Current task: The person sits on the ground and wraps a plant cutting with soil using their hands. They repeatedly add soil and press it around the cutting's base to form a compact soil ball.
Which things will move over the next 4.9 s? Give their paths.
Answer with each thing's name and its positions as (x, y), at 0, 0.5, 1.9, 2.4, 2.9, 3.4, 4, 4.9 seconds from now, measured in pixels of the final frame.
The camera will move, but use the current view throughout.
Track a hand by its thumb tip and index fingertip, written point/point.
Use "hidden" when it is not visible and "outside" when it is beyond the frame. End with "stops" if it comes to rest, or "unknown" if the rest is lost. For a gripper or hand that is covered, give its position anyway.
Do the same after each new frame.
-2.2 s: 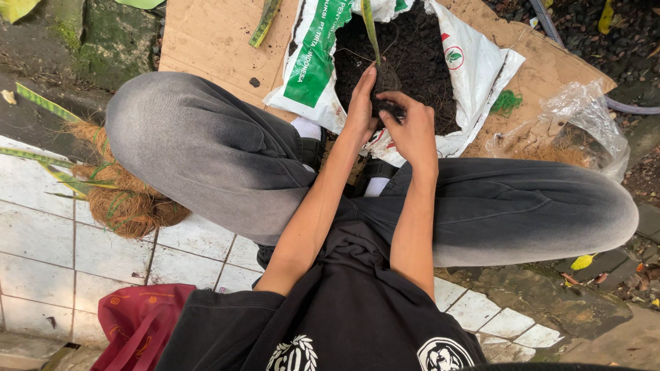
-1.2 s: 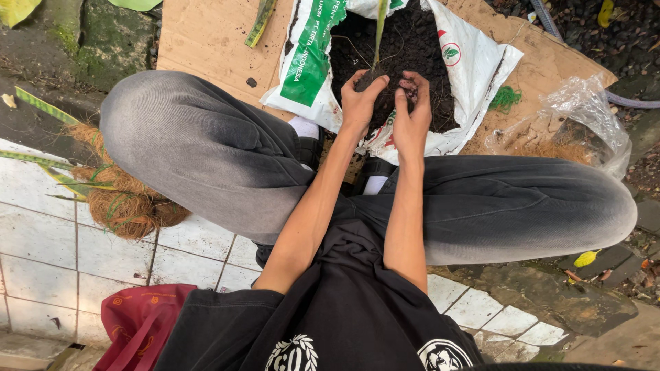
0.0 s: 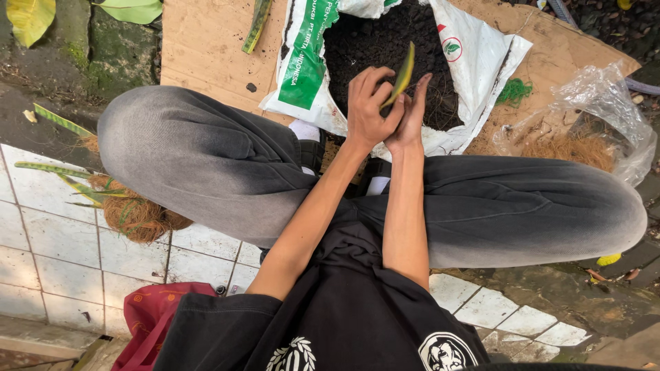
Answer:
snake plant cutting with soil ball: (396, 95) (398, 114) (366, 70) (374, 71) (376, 75) (381, 83) (380, 83) (376, 86)
left hand: (401, 98)/(391, 94) (405, 115)/(396, 103) (368, 67)/(366, 56) (370, 66)/(367, 53) (362, 63)/(373, 58) (357, 69)/(386, 67) (359, 69)/(381, 64) (354, 69)/(387, 68)
right hand: (432, 81)/(389, 83) (411, 82)/(387, 83) (357, 109)/(383, 81) (360, 102)/(368, 99) (395, 99)/(402, 87) (373, 129)/(369, 102) (377, 123)/(374, 99) (378, 130)/(379, 110)

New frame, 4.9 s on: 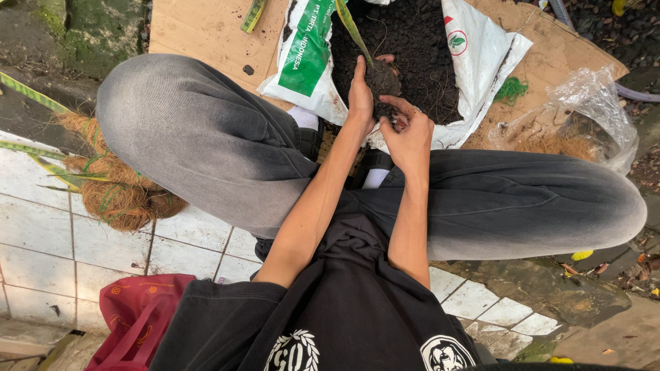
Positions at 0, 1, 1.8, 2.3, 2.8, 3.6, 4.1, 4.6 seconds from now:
snake plant cutting with soil ball: (382, 75) (380, 76) (386, 76) (388, 76) (414, 82) (411, 97) (412, 93) (400, 85)
left hand: (359, 57)/(392, 59) (358, 57)/(390, 58) (374, 60)/(398, 71) (371, 58)/(397, 72) (407, 73)/(409, 63) (425, 105)/(429, 68) (429, 104)/(426, 66) (415, 90)/(408, 81)
right hand: (383, 118)/(384, 98) (387, 111)/(386, 96) (388, 91)/(404, 62) (400, 89)/(407, 59) (443, 73)/(413, 59) (428, 84)/(401, 77) (440, 86)/(416, 66) (447, 83)/(421, 59)

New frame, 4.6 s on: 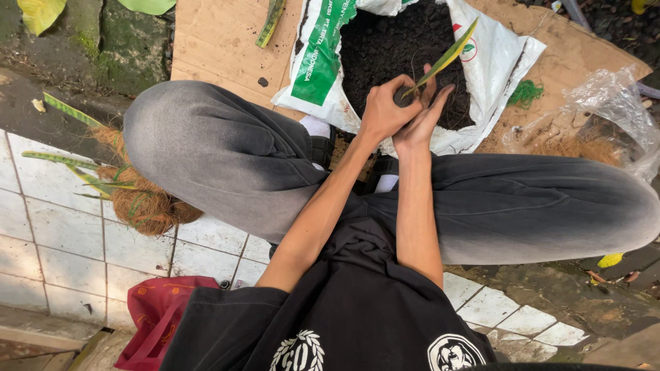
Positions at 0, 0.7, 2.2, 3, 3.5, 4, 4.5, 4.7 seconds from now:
snake plant cutting with soil ball: (405, 95) (385, 70) (393, 69) (395, 76) (391, 78) (391, 77) stops
left hand: (419, 100)/(413, 92) (370, 59)/(382, 50) (379, 66)/(388, 52) (379, 67)/(393, 56) (371, 66)/(394, 62) (373, 65)/(395, 65) stops
right hand: (453, 92)/(426, 68) (355, 117)/(376, 91) (394, 111)/(400, 102) (385, 121)/(391, 106) (383, 124)/(388, 111) (381, 125)/(381, 110) (388, 124)/(386, 107) (381, 127)/(384, 111)

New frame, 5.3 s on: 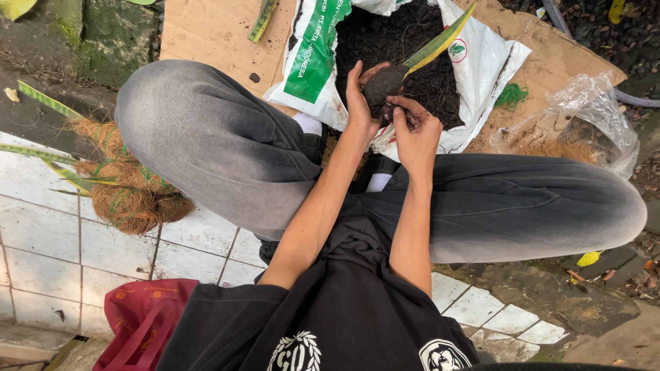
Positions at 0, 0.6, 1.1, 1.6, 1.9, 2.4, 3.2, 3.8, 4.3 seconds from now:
snake plant cutting with soil ball: (388, 82) (392, 88) (390, 80) (399, 86) (411, 89) (407, 101) (390, 73) (383, 73) (386, 67)
left hand: (358, 62)/(389, 64) (377, 65)/(387, 72) (362, 57)/(385, 64) (403, 73)/(400, 67) (426, 96)/(419, 85) (424, 104)/(411, 97) (409, 80)/(391, 56) (379, 64)/(372, 53) (372, 62)/(381, 46)
right hand: (396, 108)/(391, 99) (409, 98)/(420, 77) (421, 96)/(421, 75) (432, 92)/(431, 72) (438, 97)/(421, 76) (434, 96)/(410, 84) (435, 92)/(426, 64) (372, 98)/(392, 82) (357, 116)/(368, 98)

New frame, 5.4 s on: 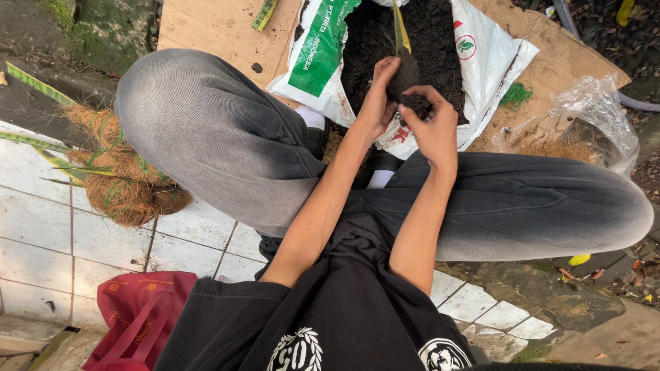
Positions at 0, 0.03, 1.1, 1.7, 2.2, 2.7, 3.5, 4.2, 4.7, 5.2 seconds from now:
snake plant cutting with soil ball: (404, 72) (404, 72) (400, 76) (396, 75) (395, 77) (392, 78) (395, 80) (394, 75) (404, 83) (406, 90)
left hand: (394, 63)/(399, 59) (391, 62)/(399, 58) (385, 64)/(410, 70) (380, 58)/(406, 67) (384, 56)/(402, 63) (389, 57)/(394, 63) (402, 66)/(401, 69) (384, 58)/(393, 54) (405, 65)/(408, 58) (431, 88)/(410, 92)
right hand: (402, 108)/(408, 95) (402, 108)/(407, 95) (402, 106)/(402, 95) (405, 104)/(409, 96) (397, 115)/(403, 96) (392, 119)/(397, 107) (390, 114)/(394, 112) (409, 114)/(416, 99) (430, 96)/(429, 83) (445, 92)/(418, 75)

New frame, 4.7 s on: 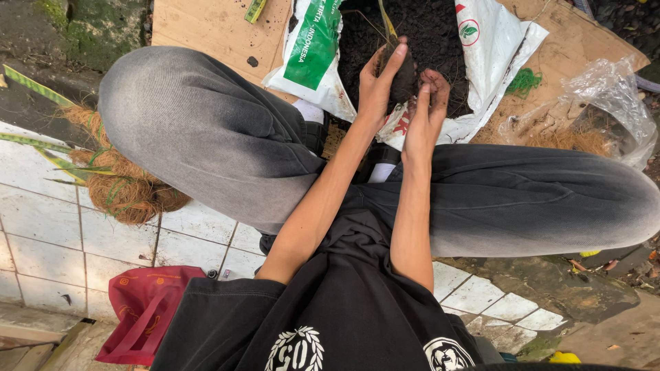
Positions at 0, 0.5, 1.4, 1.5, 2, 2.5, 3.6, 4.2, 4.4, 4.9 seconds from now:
snake plant cutting with soil ball: (401, 72) (404, 79) (398, 75) (397, 78) (407, 93) (411, 112) (359, 57) (376, 55) (375, 53) (382, 59)
left hand: (402, 53)/(405, 44) (429, 76)/(408, 81) (413, 64)/(412, 62) (401, 51)/(405, 61) (424, 89)/(411, 87) (429, 99)/(414, 95) (382, 56)/(365, 50) (370, 48)/(365, 32) (362, 48)/(368, 31) (382, 57)/(373, 38)
right hand: (428, 85)/(428, 70) (445, 79)/(417, 62) (449, 82)/(411, 61) (455, 77)/(424, 49) (440, 75)/(405, 68) (435, 98)/(418, 66) (416, 62)/(439, 54) (356, 106)/(379, 76) (347, 109)/(382, 85) (359, 97)/(369, 86)

